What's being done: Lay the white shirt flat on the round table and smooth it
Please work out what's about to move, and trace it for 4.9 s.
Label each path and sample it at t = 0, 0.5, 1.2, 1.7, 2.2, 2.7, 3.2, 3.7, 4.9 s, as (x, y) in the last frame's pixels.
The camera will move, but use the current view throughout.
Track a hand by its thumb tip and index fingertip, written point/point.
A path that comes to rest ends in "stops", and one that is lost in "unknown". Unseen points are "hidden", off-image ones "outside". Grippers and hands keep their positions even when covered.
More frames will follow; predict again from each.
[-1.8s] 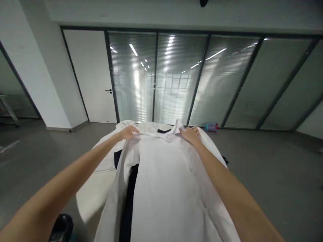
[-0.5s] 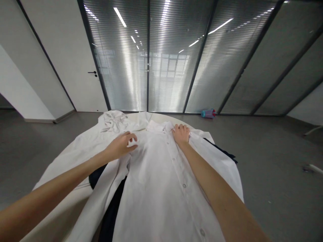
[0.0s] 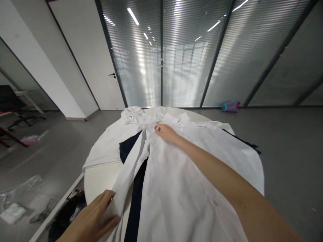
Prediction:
white shirt with dark-rimmed buttons: (179, 185) (184, 186) (175, 180) (186, 179) (187, 180) (190, 176) stops
right hand: (157, 130)/(154, 129) (137, 143)/(138, 135) (147, 134)/(147, 129) (255, 165)/(254, 172) (281, 186)/(276, 184) outside/(314, 126) (227, 134)/(225, 133) (224, 130)/(222, 131) (247, 157)/(246, 156)

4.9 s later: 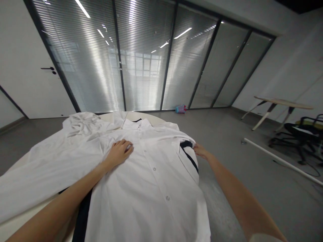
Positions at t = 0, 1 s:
white shirt with dark-rimmed buttons: (149, 178) (152, 168)
left hand: (132, 147)/(132, 146) (135, 116)/(133, 114)
right hand: (189, 148)/(189, 146) (211, 121)/(218, 126)

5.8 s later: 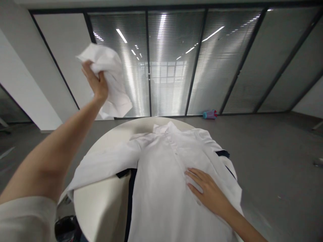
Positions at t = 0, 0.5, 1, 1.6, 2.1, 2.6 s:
white shirt with white buttons: (111, 81) (133, 88) (160, 187) (180, 168) (175, 217) (170, 220)
left hand: (98, 73)/(89, 63) (96, 29)/(104, 30) (150, 176)/(152, 154) (121, 164)/(116, 147) outside/(101, 232) (134, 195)/(137, 176)
right hand: (189, 184)/(185, 173) (197, 174)/(200, 156) (184, 177)/(184, 180) (230, 143)/(232, 151) (256, 210)/(256, 212) (199, 186)/(208, 189)

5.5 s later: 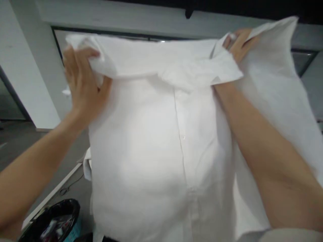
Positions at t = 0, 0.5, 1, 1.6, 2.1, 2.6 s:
white shirt with white buttons: (169, 145) (154, 171) (158, 164) (161, 161) (164, 162) (165, 163)
left hand: (109, 77)/(96, 55) (136, 138)/(134, 134) (150, 126)/(149, 128) (162, 129)/(163, 126) (164, 136)/(164, 132) (165, 136)/(165, 132)

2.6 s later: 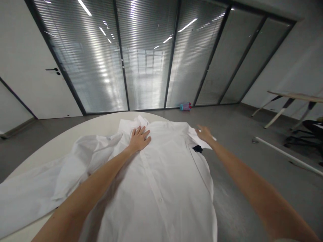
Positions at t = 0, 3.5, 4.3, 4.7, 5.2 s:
white shirt with white buttons: (154, 182) (138, 166) (136, 166) (133, 166) (134, 173)
right hand: (196, 129)/(196, 125) (143, 133)/(144, 131) (143, 133)/(144, 131) (143, 133)/(144, 131) (161, 145)/(165, 149)

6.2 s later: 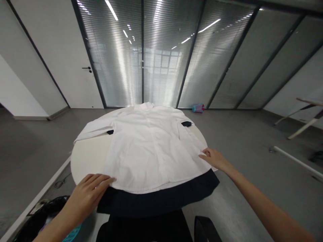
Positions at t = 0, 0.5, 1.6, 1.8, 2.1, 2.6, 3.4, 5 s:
white shirt with white buttons: (154, 145) (157, 154) (153, 148) stops
left hand: (106, 183)/(117, 179) (114, 196)/(121, 191) (128, 113)/(126, 113) (134, 108)/(132, 107) (136, 106)/(138, 103) (141, 108)/(140, 105) (129, 119)/(127, 116) (89, 123)/(86, 127)
right hand: (201, 153)/(202, 153) (210, 158)/(210, 154) (154, 131)/(153, 126) (153, 131)/(153, 126) (153, 131)/(153, 126) (155, 123)/(155, 123) (160, 110)/(158, 109) (170, 117)/(171, 116)

